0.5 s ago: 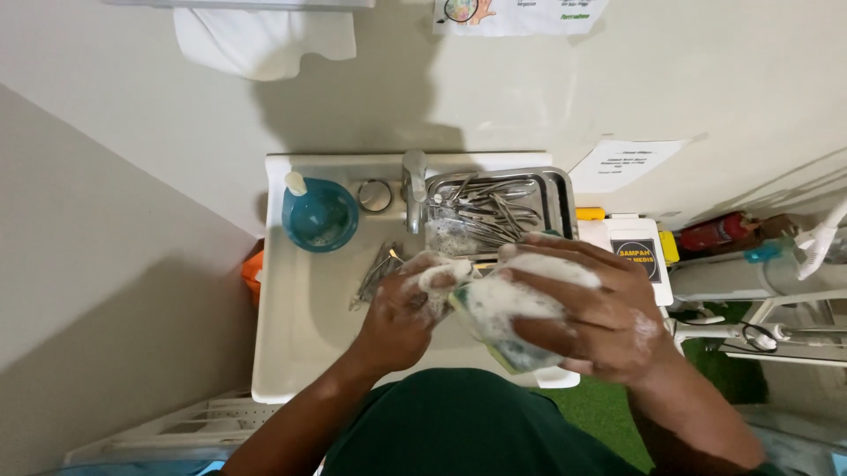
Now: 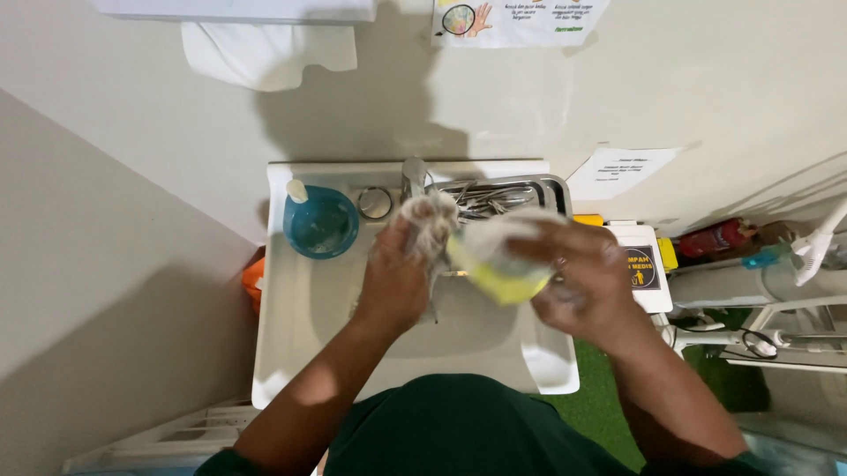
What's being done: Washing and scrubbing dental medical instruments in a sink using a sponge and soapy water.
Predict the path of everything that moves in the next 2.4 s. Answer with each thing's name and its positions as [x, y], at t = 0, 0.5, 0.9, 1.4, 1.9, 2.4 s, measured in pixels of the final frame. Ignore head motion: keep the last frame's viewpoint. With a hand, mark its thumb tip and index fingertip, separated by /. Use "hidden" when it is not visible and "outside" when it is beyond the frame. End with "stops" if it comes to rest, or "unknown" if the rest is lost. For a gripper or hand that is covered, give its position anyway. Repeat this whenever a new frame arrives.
yellow and green soapy sponge: [500, 262] [509, 227] [511, 212] [522, 241] [507, 241] [527, 237]
thin hooked metal dental probe: [430, 245] [429, 168] [439, 148] [462, 148] [471, 136] [475, 149]
left hand: [433, 243]/[441, 220] [429, 187]/[445, 157] [438, 149]/[449, 130] [467, 155]/[473, 125] [470, 153]/[480, 121] [477, 157]/[485, 134]
right hand: [512, 271]/[505, 248] [530, 256]/[497, 218] [535, 238]/[507, 211] [558, 251]/[510, 230] [542, 256]/[498, 229] [537, 259]/[503, 238]

